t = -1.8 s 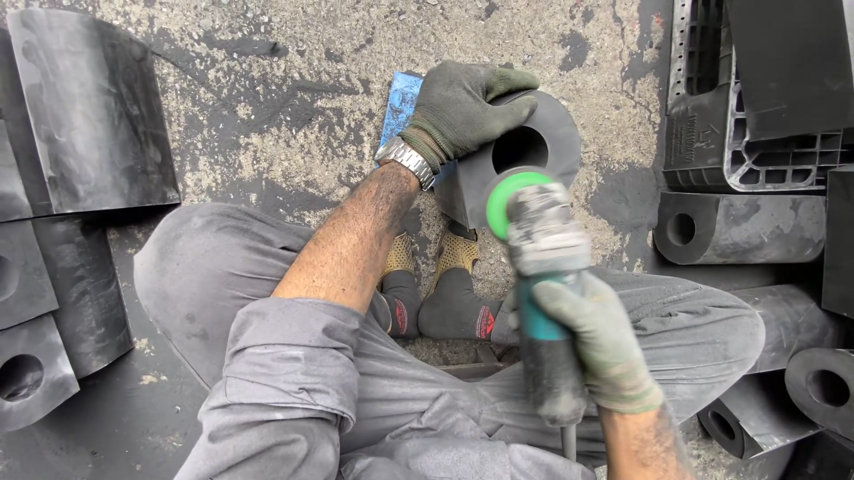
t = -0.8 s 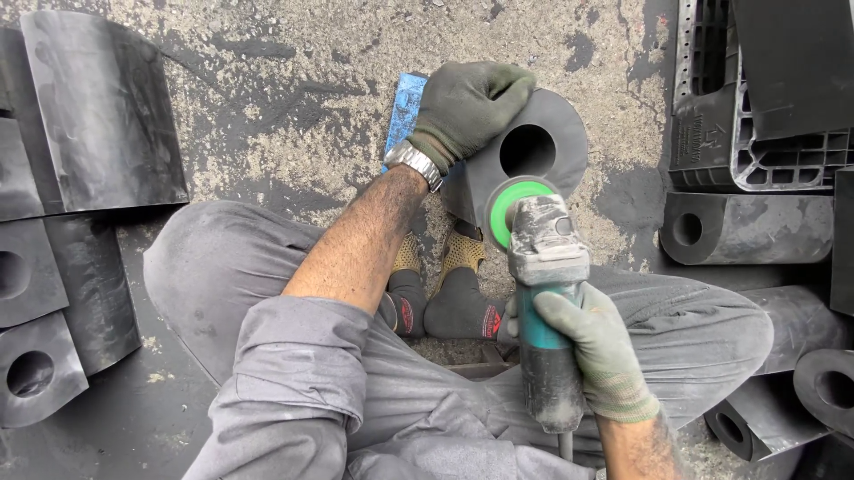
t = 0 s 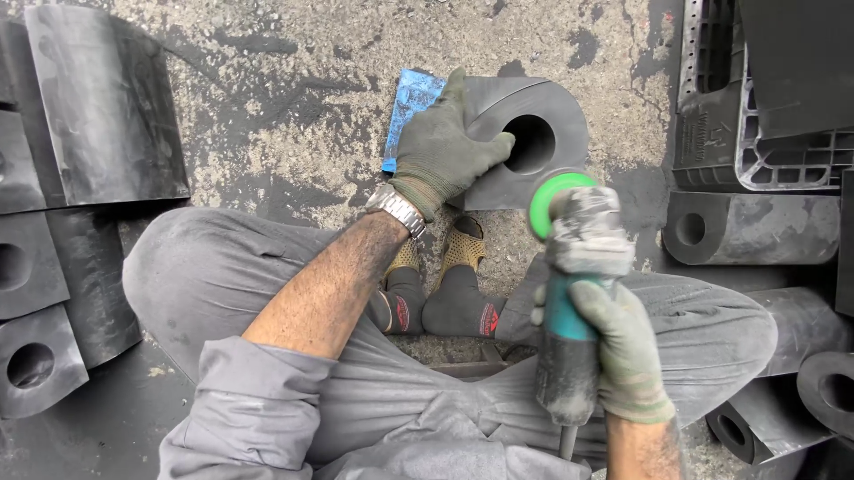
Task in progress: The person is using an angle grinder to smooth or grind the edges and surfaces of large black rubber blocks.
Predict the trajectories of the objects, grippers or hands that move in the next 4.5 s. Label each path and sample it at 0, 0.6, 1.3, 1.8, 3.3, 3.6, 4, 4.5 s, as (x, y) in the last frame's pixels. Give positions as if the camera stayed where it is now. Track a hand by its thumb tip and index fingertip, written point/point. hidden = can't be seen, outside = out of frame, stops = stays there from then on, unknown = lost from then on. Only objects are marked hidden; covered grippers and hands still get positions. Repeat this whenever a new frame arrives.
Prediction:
teal angle grinder with green disc: (579, 296) (549, 302) (590, 288) (633, 271) (587, 297) (557, 305) (553, 306) (536, 291)
left hand: (508, 143)/(447, 67) (504, 137)/(481, 46) (504, 142)/(511, 50) (495, 150)/(493, 74) (461, 153)/(511, 101) (447, 171)/(511, 99) (451, 170)/(513, 103) (453, 170)/(516, 104)
right hand: (577, 284)/(554, 270) (554, 296)/(534, 290) (585, 279)/(561, 271) (636, 268)/(600, 247) (586, 289)/(560, 283) (563, 295)/(541, 289) (557, 296)/(537, 292) (538, 282)/(521, 279)

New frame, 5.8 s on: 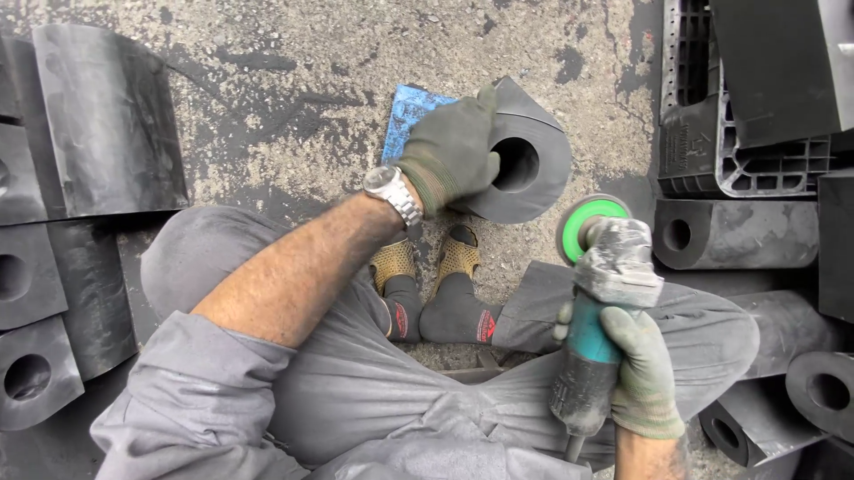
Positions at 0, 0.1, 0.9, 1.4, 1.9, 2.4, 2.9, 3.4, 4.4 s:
teal angle grinder with green disc: (603, 315) (589, 320) (546, 316) (555, 310) (541, 303) (542, 293) (540, 293) (554, 309) (549, 329)
left hand: (490, 162)/(478, 109) (487, 159)/(480, 101) (461, 186)/(520, 100) (449, 183)/(524, 98) (445, 181)/(523, 101) (447, 185)/(526, 103) stops
right hand: (611, 311)/(580, 294) (596, 312)/(569, 299) (543, 305)/(528, 298) (553, 298)/(537, 293) (537, 292)/(523, 284) (539, 282)/(525, 275) (539, 280)/(523, 274) (556, 295)/(539, 291) (555, 315)/(534, 309)

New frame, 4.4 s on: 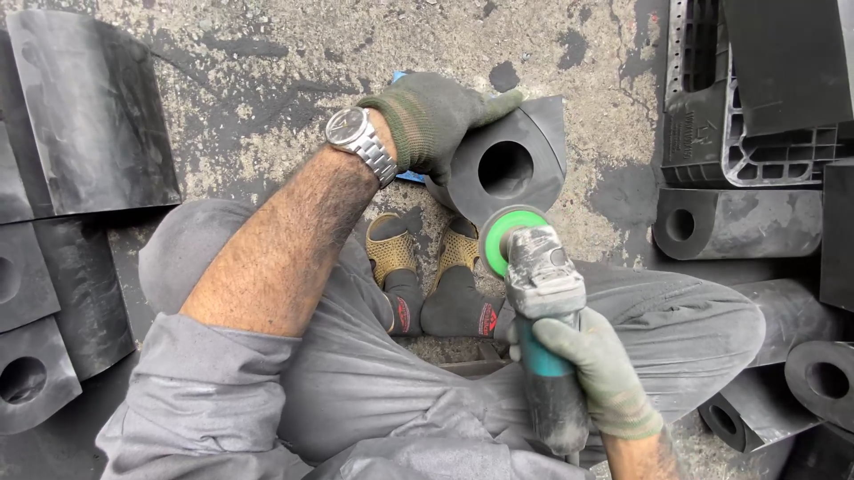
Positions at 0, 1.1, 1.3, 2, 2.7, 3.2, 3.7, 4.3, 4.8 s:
teal angle grinder with green disc: (546, 329) (566, 338) (565, 337) (587, 325) (577, 319) (550, 314) (549, 317) (575, 310) (561, 309)
black rubber block with hole: (502, 163) (497, 159) (487, 165) (486, 178) (489, 159) stops
left hand: (434, 183)/(522, 89) (481, 153)/(469, 98) (482, 146)/(516, 76) (472, 169)/(478, 123) (492, 133)/(513, 96) (496, 137)/(514, 84) (499, 135)/(517, 81) (495, 133)/(512, 84) (491, 132)/(513, 81)
right hand: (551, 316)/(530, 308) (572, 338)/(542, 322) (571, 334)/(542, 322) (597, 312)/(567, 299) (587, 306)/(556, 299) (555, 302)/(530, 298) (549, 304)/(526, 299) (573, 296)/(547, 293) (560, 293)/(536, 287)

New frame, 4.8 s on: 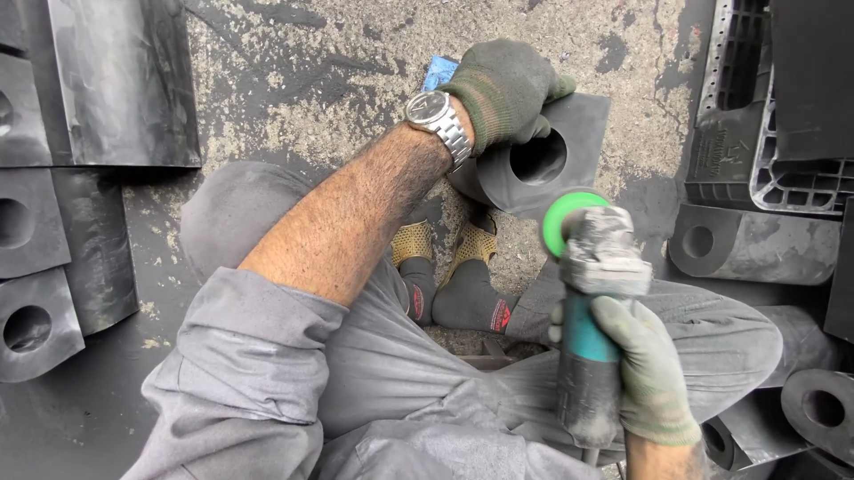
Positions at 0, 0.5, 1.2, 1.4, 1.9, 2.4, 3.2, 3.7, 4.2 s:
teal angle grinder with green disc: (595, 316) (576, 309) (586, 308) (543, 291) (543, 280) (559, 286) (605, 337) (605, 330) (594, 339)
left hand: (537, 131)/(565, 83) (513, 106)/(569, 84) (511, 105)/(568, 84) (514, 101)/(566, 80) (516, 104)/(571, 83) (514, 105)/(566, 85) (520, 106)/(568, 87) stops
right hand: (597, 299)/(568, 292) (578, 295)/(552, 286) (588, 293)/(562, 286) (545, 285)/(527, 279) (550, 269)/(530, 266) (568, 271)/(545, 264) (616, 321)/(581, 314) (613, 308)/(580, 298) (609, 316)/(574, 303)

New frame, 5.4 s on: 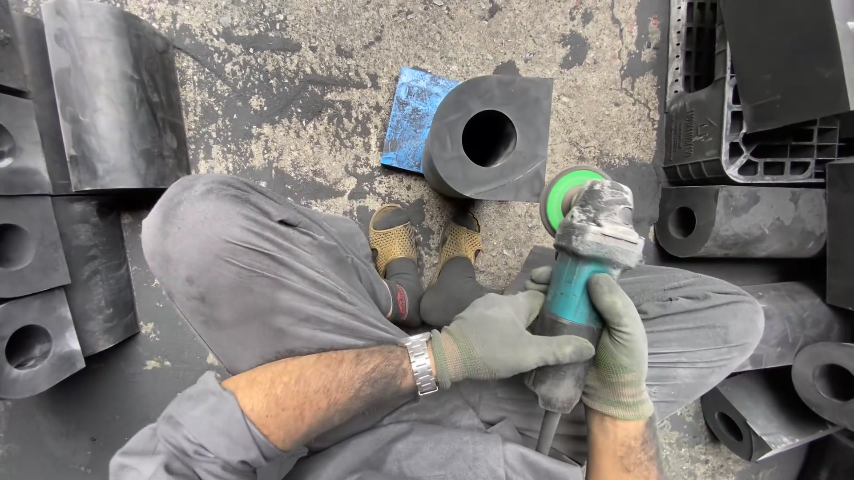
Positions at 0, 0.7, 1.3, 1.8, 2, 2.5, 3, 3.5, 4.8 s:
teal angle grinder with green disc: (583, 284) (565, 296) (550, 292) (554, 292) (553, 299) (540, 292) (554, 298) stops
left hand: (583, 353)/(542, 326) (568, 368)/(544, 339) (559, 361)/(537, 329) (562, 358)/(542, 327) (560, 362)/(541, 332) (555, 356)/(535, 323) (565, 355)/(531, 322) (567, 363)/(533, 327) (563, 350)/(529, 318)
right hand: (606, 277)/(558, 266) (582, 289)/(546, 280) (565, 289)/(538, 279) (565, 287)/(539, 277) (566, 289)/(542, 279) (558, 291)/(539, 276) (564, 287)/(540, 281) (566, 297)/(542, 287) (577, 285)/(545, 280)

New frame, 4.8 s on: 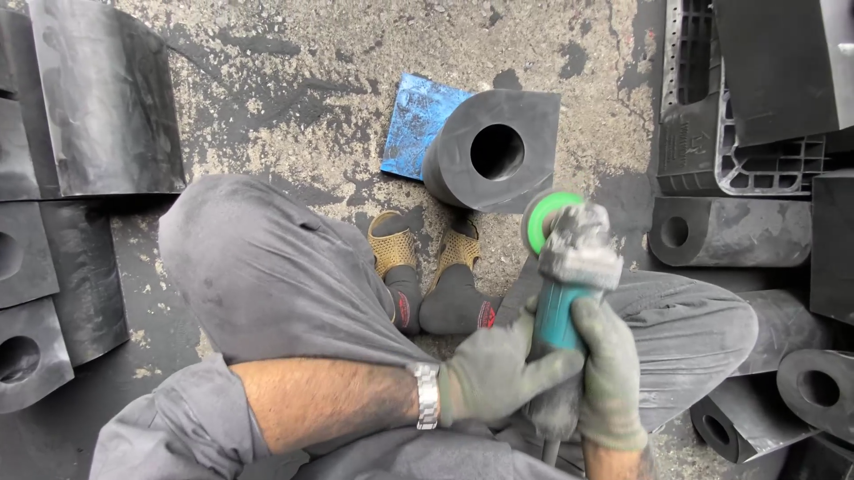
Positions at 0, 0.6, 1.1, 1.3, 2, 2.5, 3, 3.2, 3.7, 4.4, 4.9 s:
teal angle grinder with green disc: (568, 307) (587, 330) (573, 325) (563, 317) (558, 307) (551, 309) (529, 301) (553, 303) (548, 300) (538, 289) (526, 268)
left hand: (573, 365)/(536, 329) (584, 404)/(534, 351) (574, 394)/(542, 352) (565, 385)/(540, 348) (559, 369)/(528, 342) (556, 369)/(533, 341) (542, 363)/(522, 334) (555, 363)/(530, 334) (550, 360)/(530, 334) (544, 345)/(526, 327) (534, 320)/(521, 295)
right hand: (588, 300)/(554, 292) (611, 327)/(563, 313) (589, 310)/(547, 312) (576, 301)/(539, 304) (562, 294)/(531, 296) (558, 290)/(527, 297) (541, 290)/(514, 295) (555, 289)/(523, 293) (554, 287)/(526, 290) (545, 274)/(518, 275) (532, 257)/(511, 254)

